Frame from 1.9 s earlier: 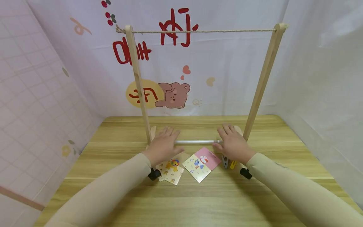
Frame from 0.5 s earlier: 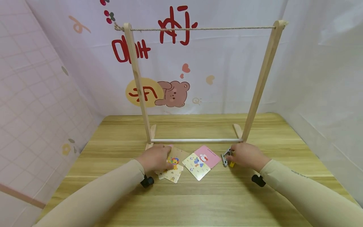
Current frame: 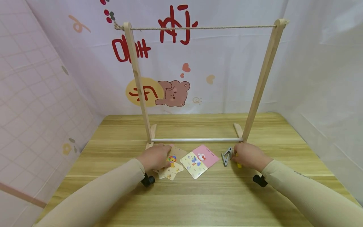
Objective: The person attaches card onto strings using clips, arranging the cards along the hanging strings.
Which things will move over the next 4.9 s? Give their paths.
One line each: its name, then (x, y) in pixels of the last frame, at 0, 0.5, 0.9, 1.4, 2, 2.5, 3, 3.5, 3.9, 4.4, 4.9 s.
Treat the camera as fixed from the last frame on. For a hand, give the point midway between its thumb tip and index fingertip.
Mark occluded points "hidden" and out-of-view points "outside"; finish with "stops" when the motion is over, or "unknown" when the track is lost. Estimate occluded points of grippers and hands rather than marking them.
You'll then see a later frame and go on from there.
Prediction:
pink and yellow rabbit card: (200, 161) (200, 161) (200, 161) (201, 160) (199, 158) (198, 158) (195, 158) (190, 154) (189, 148) (186, 143) (184, 140)
yellow clothespin: (239, 165) (239, 163) (238, 160) (236, 154) (235, 155) (233, 149) (226, 149) (225, 145) (225, 143) (222, 141) (220, 141)
left hand: (173, 158) (176, 159) (189, 159) (195, 162) (193, 158) (194, 155) (190, 153) (187, 149) (184, 141) (184, 137) (180, 130)
right hand: (236, 161) (236, 160) (236, 159) (235, 158) (232, 153) (230, 150) (229, 149) (228, 143) (228, 143) (226, 141) (224, 142)

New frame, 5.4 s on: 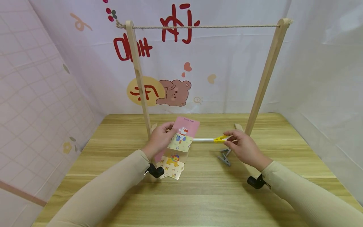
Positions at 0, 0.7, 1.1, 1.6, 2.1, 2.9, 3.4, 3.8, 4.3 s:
pink and yellow rabbit card: (183, 134) (178, 121) (177, 116) (175, 109) (172, 103) (174, 88) (174, 79) (174, 71) (172, 59)
yellow clothespin: (221, 139) (211, 120) (207, 113) (200, 103) (194, 93) (191, 76) (189, 65) (186, 52) (179, 34)
left hand: (178, 127) (172, 116) (170, 112) (166, 105) (163, 98) (166, 85) (166, 76) (165, 67) (162, 54)
right hand: (225, 140) (216, 120) (211, 113) (205, 103) (199, 93) (196, 75) (196, 63) (192, 48) (186, 30)

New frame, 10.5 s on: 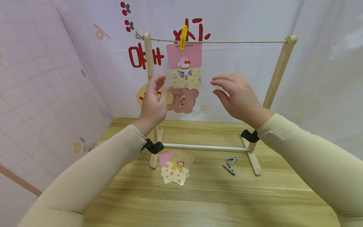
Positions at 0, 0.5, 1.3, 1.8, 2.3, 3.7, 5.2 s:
left hand: (167, 81) (175, 111) (184, 153) (184, 159) (183, 164) (182, 163) (181, 160)
right hand: (214, 86) (225, 125) (231, 155) (232, 159) (232, 161) (235, 165) (230, 159)

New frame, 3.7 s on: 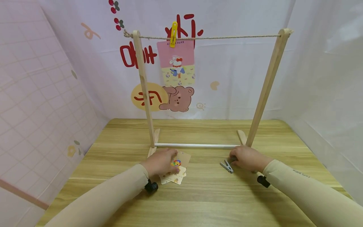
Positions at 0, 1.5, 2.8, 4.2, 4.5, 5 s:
tan lion card: (177, 166) (175, 166) (174, 167) (174, 168) (176, 163) (181, 158)
gray clothespin: (231, 159) (229, 154) (229, 154) (230, 154) (230, 152) (230, 149)
left hand: (179, 163) (178, 160) (178, 163) (179, 154) (181, 148) (184, 143)
right hand: (233, 163) (227, 157) (226, 158) (227, 157) (227, 154) (227, 149)

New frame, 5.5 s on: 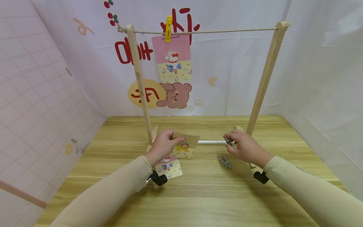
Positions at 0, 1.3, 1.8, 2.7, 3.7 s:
tan lion card: (184, 146) (192, 130) (198, 119) (205, 97) (211, 81)
gray clothespin: (228, 141) (225, 123) (225, 108) (226, 80) (229, 57)
left hand: (184, 139) (187, 130) (190, 119) (198, 96) (203, 79)
right hand: (226, 144) (228, 123) (229, 108) (232, 79) (236, 54)

